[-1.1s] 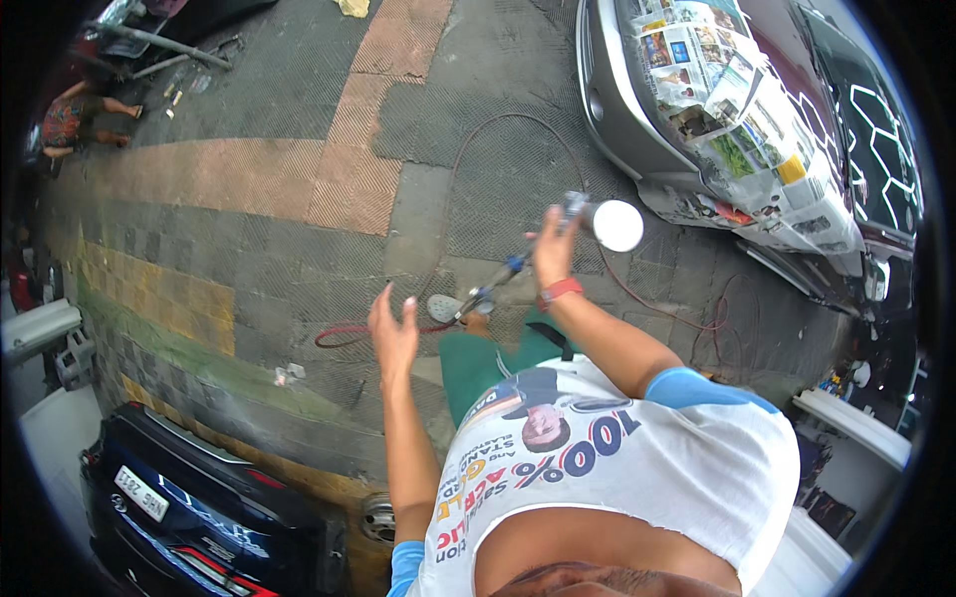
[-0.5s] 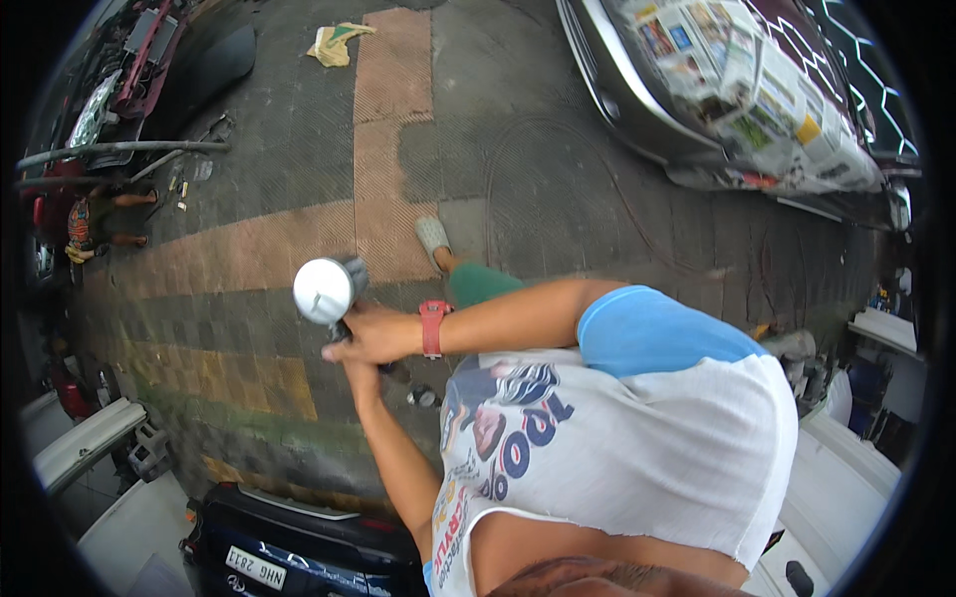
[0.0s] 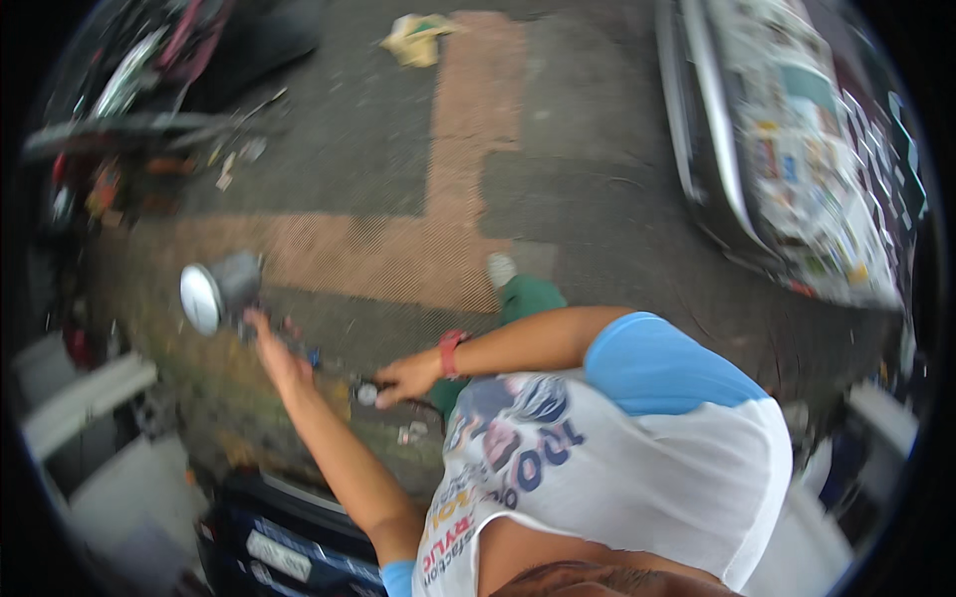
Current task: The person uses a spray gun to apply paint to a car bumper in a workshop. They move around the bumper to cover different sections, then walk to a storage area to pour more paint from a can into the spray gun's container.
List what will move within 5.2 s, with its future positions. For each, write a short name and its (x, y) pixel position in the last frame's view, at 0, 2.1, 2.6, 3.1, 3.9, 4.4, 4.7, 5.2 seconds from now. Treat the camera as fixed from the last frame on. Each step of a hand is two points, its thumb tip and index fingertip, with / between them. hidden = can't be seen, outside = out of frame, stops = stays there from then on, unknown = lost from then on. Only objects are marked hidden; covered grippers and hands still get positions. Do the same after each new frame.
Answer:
metal spray gun with paint cup: (242, 306) (320, 404) (247, 395) (187, 374) (142, 344) (117, 320) (118, 302) (98, 286)
round silver spray gun cup lid: (199, 298) (307, 401) (241, 391) (183, 370) (141, 342) (116, 317) (118, 299) (97, 283)
left hand: (249, 306)/(267, 301) (317, 398)/(328, 400) (245, 392)/(255, 391) (184, 370)/(192, 370) (140, 340)/(145, 341) (115, 317)/(119, 318) (117, 301)/(120, 303) (97, 285)/(99, 286)
right hand: (381, 405)/(373, 384) (335, 175)/(345, 159) (247, 256)/(255, 243) (211, 246)/(219, 232) (135, 250)/(140, 242) (98, 222)/(101, 217) unknown

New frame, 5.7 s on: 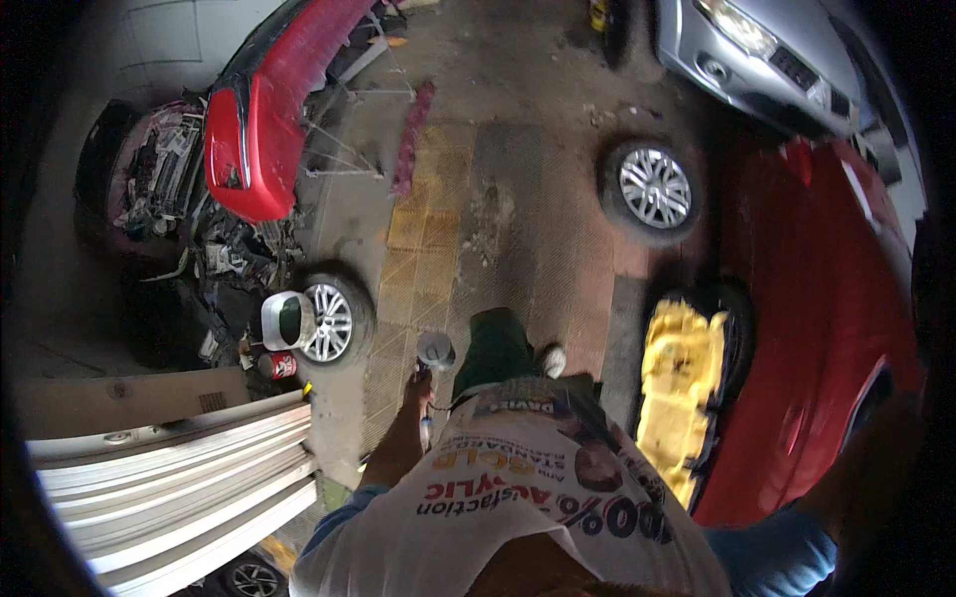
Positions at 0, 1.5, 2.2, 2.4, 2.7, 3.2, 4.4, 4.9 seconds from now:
metal spray gun with paint cup: (427, 364) (440, 70) outside outside outside outside outside outside
round silver spray gun cup lid: (435, 348) (441, 68) outside outside outside outside outside outside
left hand: (429, 374)/(427, 374) (446, 64)/(446, 70) outside outside outside outside outside outside
right hand: (613, 378)/(618, 379) outside (567, 1)/(570, 8) outside outside outside outside outside

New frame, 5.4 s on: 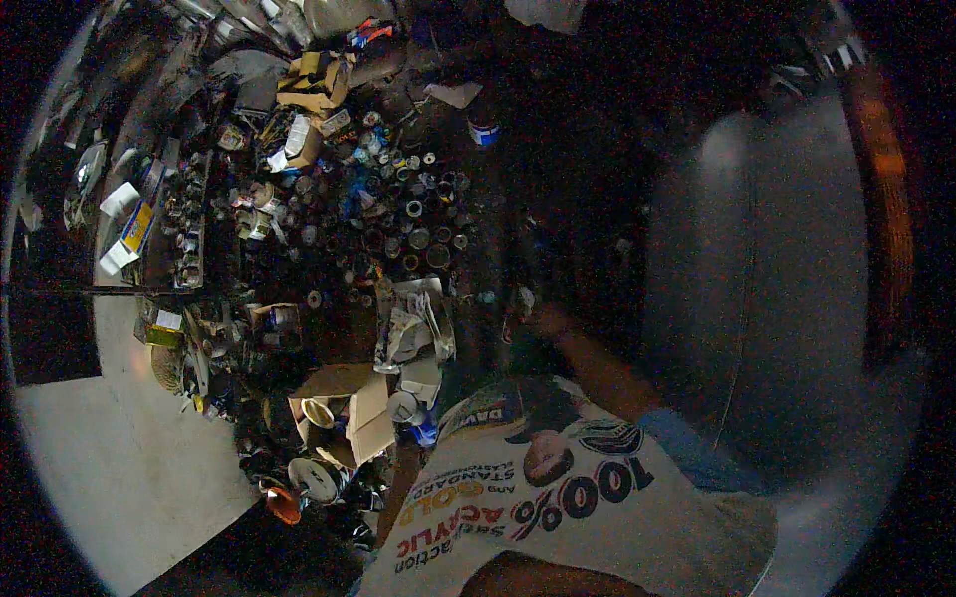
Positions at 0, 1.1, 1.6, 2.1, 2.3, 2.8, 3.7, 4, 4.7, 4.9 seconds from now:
metal spray gun with paint cup: (405, 421) (374, 189) (392, 156) (402, 150) (411, 170) (426, 234) (417, 230) (414, 237) (437, 272) (436, 271)
round silver spray gun cup lid: (403, 406) (385, 189) (383, 120) (392, 132) (392, 152) (354, 174) (330, 182) hidden hidden hidden
left hand: (410, 439)/(408, 437) (378, 196)/(366, 205) (411, 159)/(394, 186) (411, 144)/(408, 163) (419, 162)/(418, 176) (421, 220)/(428, 220) (421, 219)/(424, 227) (420, 226)/(425, 229) (444, 261)/(452, 251) (439, 264)/(443, 253)
right hand: (523, 309)/(532, 300) (515, 91)/(518, 87) (374, 104)/(350, 106) (378, 124)/(360, 138) (379, 143)/(362, 160) (355, 178)/(339, 180) (327, 176)/(316, 178) (316, 165)/(321, 166) (311, 162)/(308, 165) (311, 166)/(309, 168)

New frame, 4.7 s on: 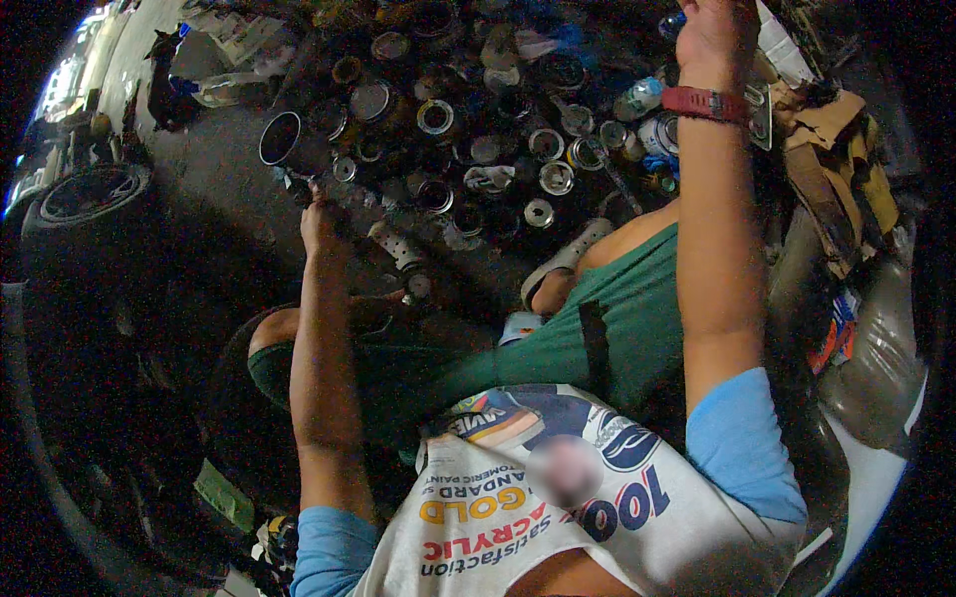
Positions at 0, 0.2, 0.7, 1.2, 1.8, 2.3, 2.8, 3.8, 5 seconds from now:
metal spray gun with paint cup: (296, 164) (301, 161) (318, 156) (287, 166) (299, 159) (311, 158) (329, 150) (388, 133) (434, 226)
round silver spray gun cup lid: hidden hidden hidden hidden (817, 28) (695, 129) (681, 133) (678, 146) (678, 146)
left hand: (317, 183)/(335, 204) (314, 172)/(339, 184) (332, 170)/(342, 190) (309, 174)/(331, 190) (319, 174)/(335, 193) (321, 172)/(340, 195) (351, 173)/(355, 181) (398, 159)/(392, 162) (441, 252)/(431, 239)
right hand: outside outside outside outside (830, 40)/(842, 43) (678, 131)/(721, 124) (666, 140)/(704, 124) (755, 103)/(756, 81) (499, 122)/(506, 83)

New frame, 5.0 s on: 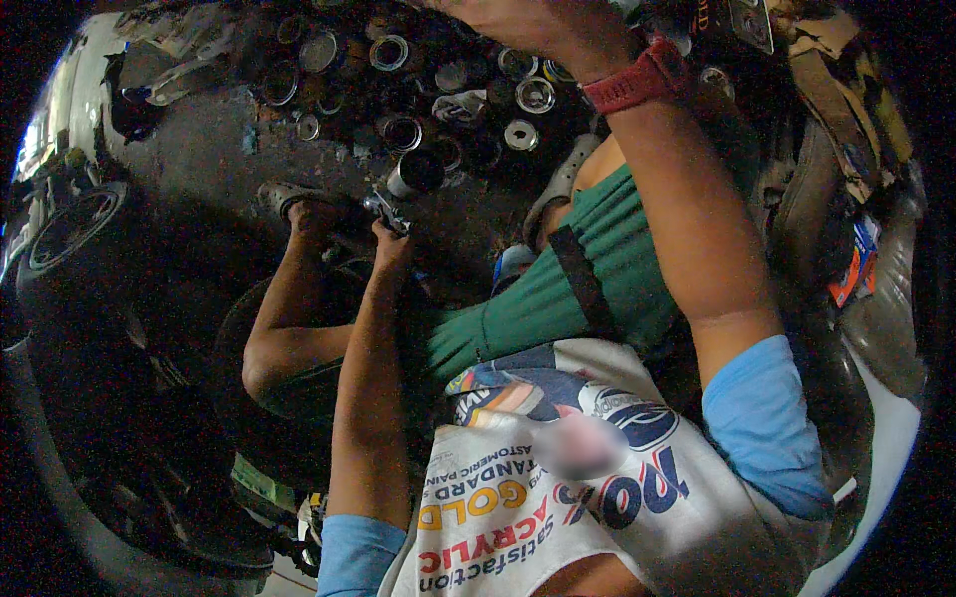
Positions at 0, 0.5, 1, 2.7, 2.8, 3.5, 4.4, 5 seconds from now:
metal spray gun with paint cup: (396, 199) (384, 211) (381, 207) (375, 217) (374, 214) (156, 235) (132, 193) (242, 152)
open paint can with blue, yellow and white label: (278, 84) (278, 84) (278, 84) (278, 84) (278, 84) (278, 84) (278, 84) (154, 29)
left hand: (408, 226)/(397, 215) (408, 245)/(379, 240) (407, 245)/(368, 237) (399, 249)/(373, 237) (400, 248)/(374, 234) (194, 245)/(206, 238) (143, 193)/(158, 194) (266, 194)/(254, 179)
right hand: outside outside outside outside outside (366, 59)/(347, 23) (298, 92)/(262, 35) unknown

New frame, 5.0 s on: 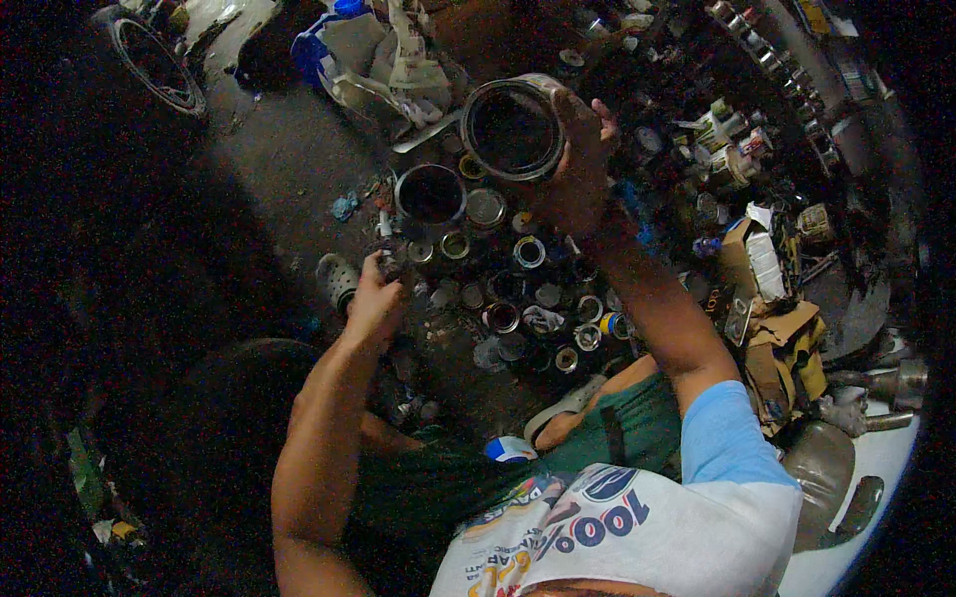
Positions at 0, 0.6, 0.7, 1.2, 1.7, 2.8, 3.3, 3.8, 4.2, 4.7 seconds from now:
metal spray gun with paint cup: (406, 227) (479, 194) (477, 191) (480, 174) (463, 171) (456, 171) (442, 171) (429, 170) (426, 168) (417, 164)
open paint can with blue, yellow and white label: (518, 128) (568, 75) (568, 66) (577, 47) (565, 35) (569, 48) (548, 52) (521, 51) (513, 47) (512, 51)
left hand: (406, 275)/(392, 250) (472, 246)/(455, 218) (471, 242)/(454, 213) (467, 230)/(454, 198) (458, 225)/(441, 197) (458, 216)/(441, 198) (437, 220)/(426, 198) (425, 216)/(412, 196) (425, 214)/(411, 196) (420, 206)/(400, 195)
right hand: (496, 180)/(556, 91) (566, 131)/(603, 60) (566, 124)/(602, 55) (572, 100)/(611, 33) (558, 109)/(593, 20) (571, 96)/(591, 38) (546, 104)/(562, 38) (512, 124)/(525, 38) (508, 119)/(517, 34) (510, 117)/(514, 34)

